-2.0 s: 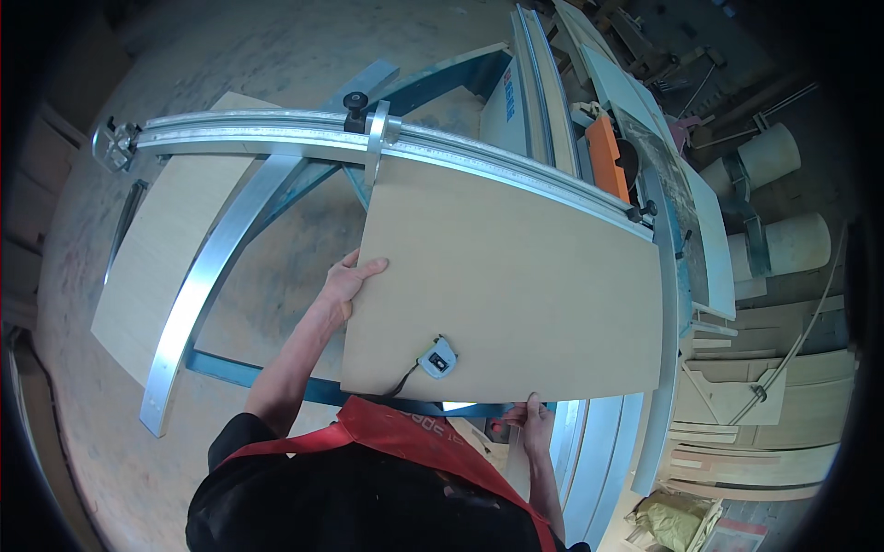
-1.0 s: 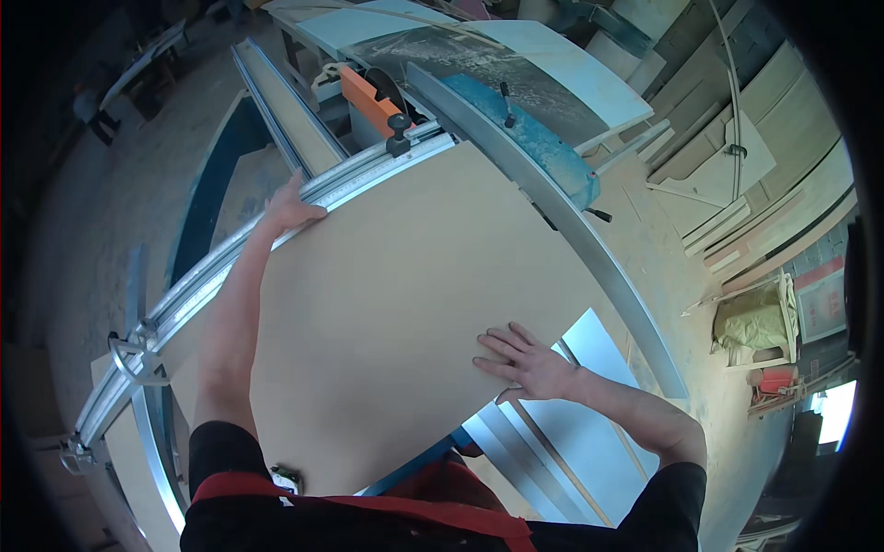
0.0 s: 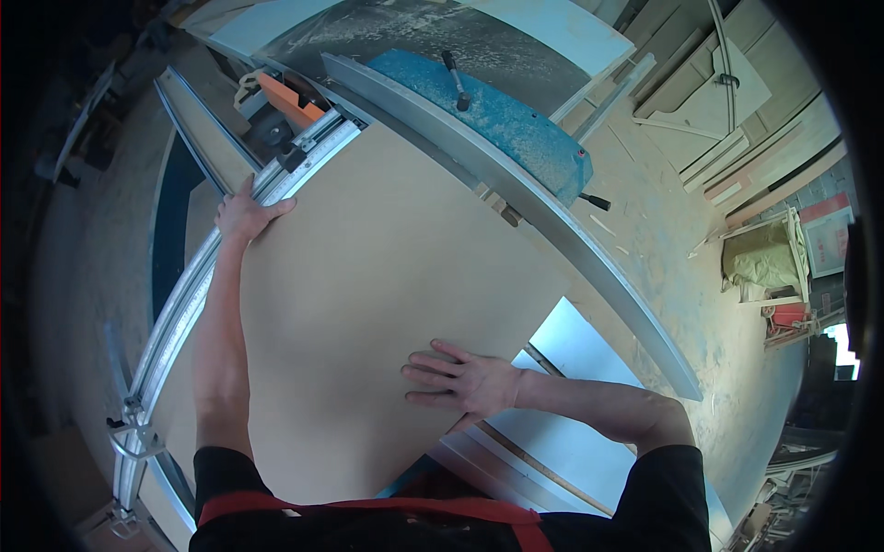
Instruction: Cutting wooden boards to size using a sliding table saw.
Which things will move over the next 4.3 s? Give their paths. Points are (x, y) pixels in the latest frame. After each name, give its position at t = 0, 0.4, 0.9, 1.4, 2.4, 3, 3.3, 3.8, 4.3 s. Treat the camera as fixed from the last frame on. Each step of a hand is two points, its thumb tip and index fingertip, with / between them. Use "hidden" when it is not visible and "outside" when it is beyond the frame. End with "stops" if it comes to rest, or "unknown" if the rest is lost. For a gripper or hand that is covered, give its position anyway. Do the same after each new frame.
tan wooden board stack: (373, 297) (342, 264) (321, 236) (311, 234) (243, 191) (228, 179) (222, 174) (225, 149) (226, 137)
aluminium sliding saw table with crosscut fence: (552, 442) (528, 421) (507, 392) (459, 364) (397, 320) (362, 283) (345, 266) (322, 234) (304, 201)
left hand: (295, 204)/(248, 177) (277, 183)/(238, 160) (265, 164)/(231, 146) (246, 152)/(215, 135) (217, 131)/(194, 119) unknown
right hand: (452, 436)/(410, 396) (418, 405)/(376, 362) (388, 370)/(346, 324) unknown

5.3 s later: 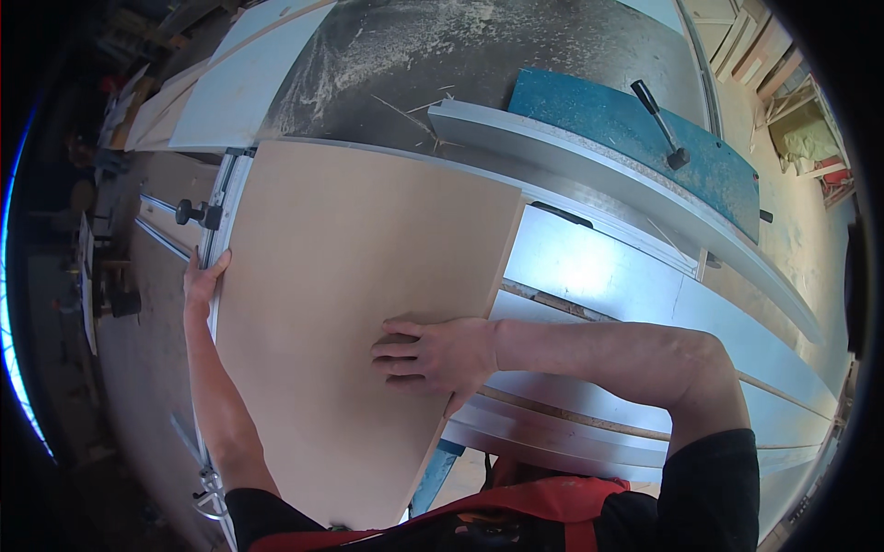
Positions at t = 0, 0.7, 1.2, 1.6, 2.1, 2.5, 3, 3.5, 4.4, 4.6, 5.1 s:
tan wooden board stack: (345, 315) (283, 316) (248, 307) (242, 297) (212, 291) (184, 301) (177, 256) (138, 300) stops
aluminium sliding saw table with crosscut fence: (587, 389) (509, 450) (467, 423) (448, 387) (369, 374) (533, 293) stops
left hand: (228, 253)/(196, 248) (184, 248)/(165, 242) (153, 238)/(138, 234) (148, 227)/(132, 224) (130, 229)/(118, 226) (144, 242)/(134, 225) (181, 329)/(174, 308) (315, 486)/(302, 463) outside outside outside
right hand: (445, 418)/(392, 379) (326, 433)/(277, 382) (274, 415)/(228, 361) (266, 387)/(221, 338) (206, 363)/(172, 319) (180, 360)/(158, 318) (541, 514)/(537, 516) (657, 482)/(648, 483) (680, 459)/(665, 466) (682, 454)/(666, 460) (657, 467)/(648, 479)

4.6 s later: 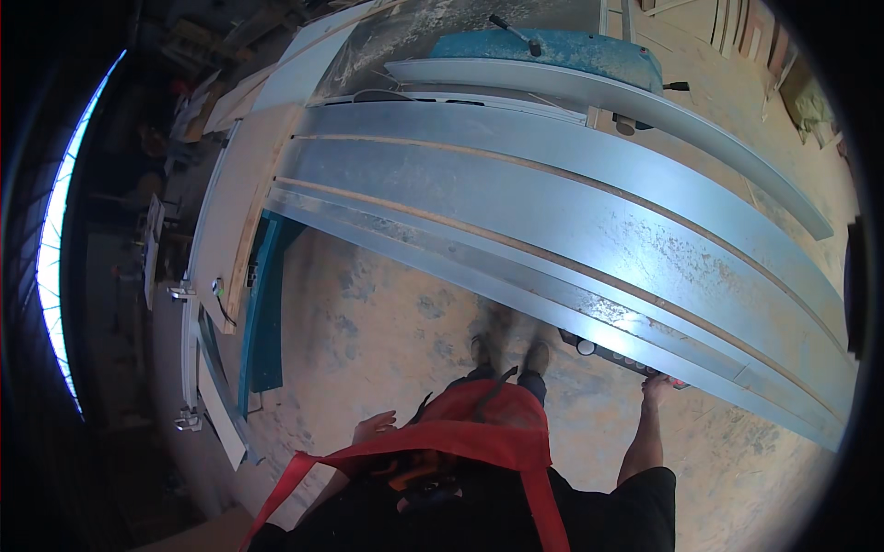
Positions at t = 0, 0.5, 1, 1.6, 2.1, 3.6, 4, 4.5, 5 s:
tape measure: (217, 286) (217, 286) (217, 286) (209, 289) (209, 273) (204, 313) (212, 319) (217, 328) (218, 328)
left hand: (392, 427)/(391, 411) (389, 423)/(390, 406) (279, 356)/(272, 346) (215, 291)/(202, 292) (202, 273)/(208, 263) (202, 295)/(205, 296) (207, 302)/(210, 305) stops
right hand: (668, 368)/(651, 375) (634, 374)/(622, 385) (401, 335)/(408, 339) (254, 301)/(262, 302) (205, 261)/(213, 264) (260, 139)/(269, 122) (263, 144)/(272, 128) (255, 145)/(264, 129) (255, 144)/(264, 127)

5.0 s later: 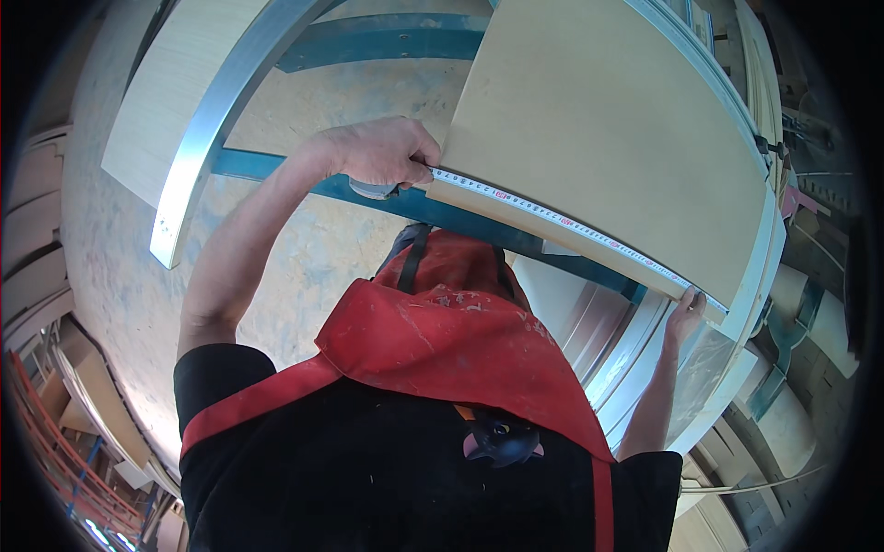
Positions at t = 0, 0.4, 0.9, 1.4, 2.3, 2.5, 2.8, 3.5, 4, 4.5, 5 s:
tape measure: (373, 186) (381, 179) (338, 154) (349, 149) (357, 135) (365, 137) (418, 193) (514, 181) stops
left hand: (431, 178)/(418, 182) (421, 173)/(411, 176) (359, 156)/(351, 160) (392, 142)/(384, 148) (418, 120)/(415, 122) (403, 144)/(402, 141) (458, 201)/(458, 188) (397, 40)/(398, 22) outside outside outside
right hand: (692, 287)/(701, 289) (690, 294)/(694, 292) (673, 283)/(683, 283) (691, 300)/(701, 299) (696, 292)/(702, 292) (691, 297)/(696, 296) (713, 290)/(704, 282) (625, 146)/(627, 142) (607, 84)/(604, 86) outside outside

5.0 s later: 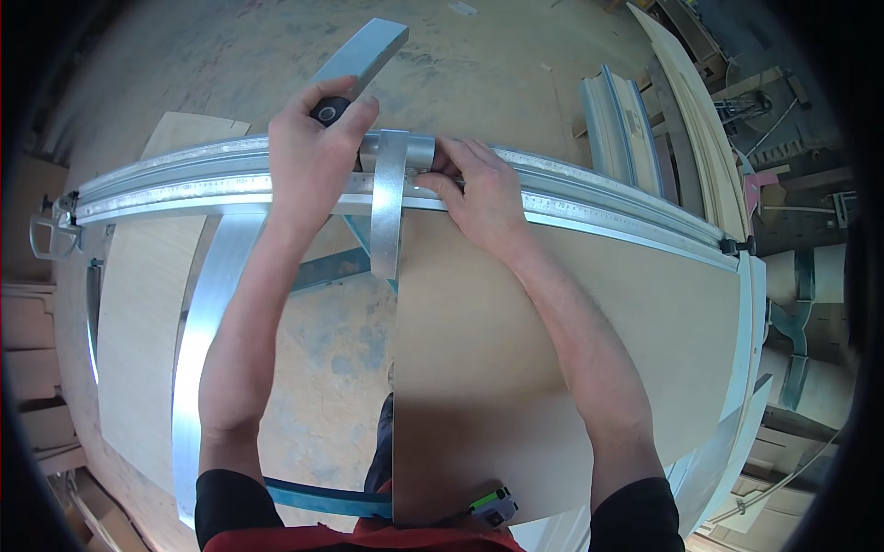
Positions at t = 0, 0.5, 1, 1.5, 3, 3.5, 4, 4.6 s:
left hand: (361, 105)/(347, 88) (349, 133)/(328, 83) (342, 176)/(336, 148) (341, 178)/(335, 149) (340, 178)/(328, 159) (339, 180)/(327, 159) unknown

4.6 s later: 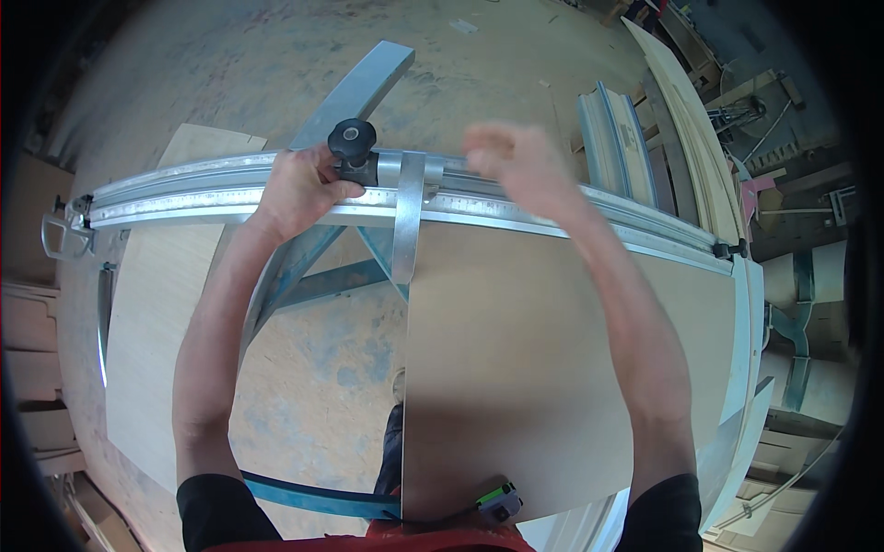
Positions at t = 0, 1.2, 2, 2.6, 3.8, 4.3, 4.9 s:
tan wooden board stack: (559, 370) (559, 370) (596, 374) (569, 396) (555, 426) (565, 473) (552, 510)
aluminium sliding saw table with crosscut fence: (580, 527) (580, 527) (580, 527) (616, 538) (587, 540) outside outside
metal fence stop with black knob: (394, 170) (380, 173) (371, 151) stops
left hand: (353, 194)/(342, 174) (359, 192)/(351, 167) (431, 457)/(438, 438) (361, 475)/(370, 454) (349, 509)/(362, 490) (399, 539)/(404, 521) outside
right hand: (460, 163)/(456, 137) (344, 150)/(354, 131) (598, 473)/(618, 461) outside/(536, 548) outside outside outside

